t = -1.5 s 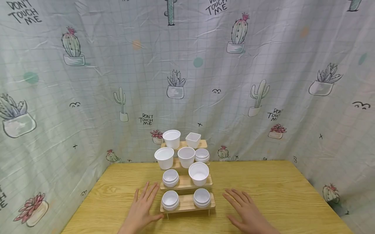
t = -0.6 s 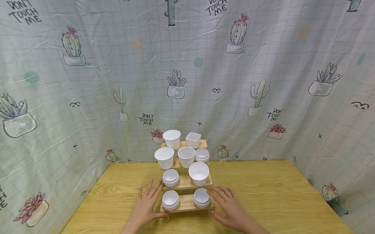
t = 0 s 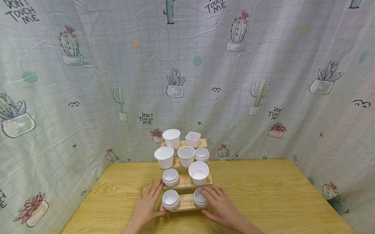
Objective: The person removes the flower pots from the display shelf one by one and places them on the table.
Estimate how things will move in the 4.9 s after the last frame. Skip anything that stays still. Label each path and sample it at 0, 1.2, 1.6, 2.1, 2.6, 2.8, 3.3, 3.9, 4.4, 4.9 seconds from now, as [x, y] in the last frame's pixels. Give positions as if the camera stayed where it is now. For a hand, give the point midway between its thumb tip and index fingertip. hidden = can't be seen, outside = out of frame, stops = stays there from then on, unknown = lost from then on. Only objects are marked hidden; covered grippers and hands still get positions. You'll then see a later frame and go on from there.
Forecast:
small round white ribbed pot: [201, 198] [201, 198] [201, 198] [203, 199] [209, 200] [214, 200] [223, 199] [234, 191] [239, 183] [237, 177]
right hand: [198, 202] [194, 201] [194, 201] [196, 203] [202, 205] [207, 204] [216, 201] [226, 192] [232, 184] [230, 179]

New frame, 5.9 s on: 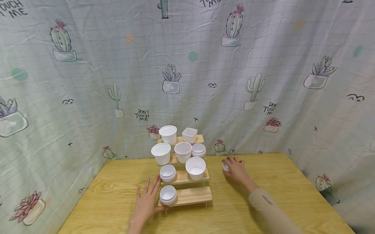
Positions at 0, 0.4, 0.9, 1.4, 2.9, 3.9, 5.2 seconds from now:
right hand: [222, 167] [221, 166] [221, 166] [221, 166] [214, 193] [188, 199] [160, 200]

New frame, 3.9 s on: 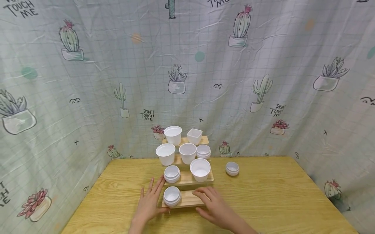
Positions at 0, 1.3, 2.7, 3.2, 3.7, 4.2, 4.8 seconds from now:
small round white ribbed pot: [172, 196] [171, 197] [177, 201] [187, 206] [204, 207] [221, 202] [233, 195]
right hand: [192, 201] [164, 201] [171, 207] [180, 211] [196, 212] [214, 206] [224, 198]

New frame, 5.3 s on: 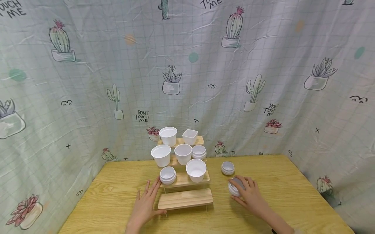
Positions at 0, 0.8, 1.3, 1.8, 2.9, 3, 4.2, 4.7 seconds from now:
small round white ribbed pot: [236, 187] [245, 176] [247, 171] [245, 168] [241, 167] stops
right hand: [229, 190] [237, 178] [242, 172] [239, 168] [236, 167] [236, 167] [235, 167] [237, 170]

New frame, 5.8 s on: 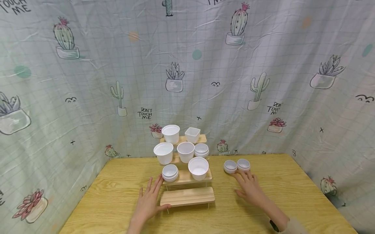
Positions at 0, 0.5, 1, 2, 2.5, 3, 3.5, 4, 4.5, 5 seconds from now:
right hand: [231, 183] [224, 185] [211, 183] [179, 183] [167, 180] [165, 177] [167, 177] [165, 176] [165, 178] [164, 180]

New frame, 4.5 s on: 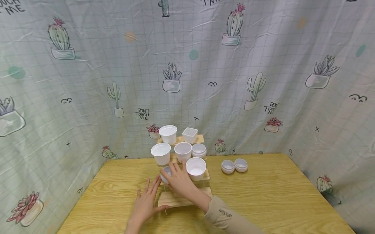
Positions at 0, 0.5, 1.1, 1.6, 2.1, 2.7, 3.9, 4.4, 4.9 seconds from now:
small round white ribbed pot: [168, 175] [167, 176] [174, 181] [202, 183] [224, 182] [239, 178] [257, 168] stops
right hand: [162, 179] [162, 180] [168, 187] [195, 188] [218, 184] [233, 180] [252, 170] stops

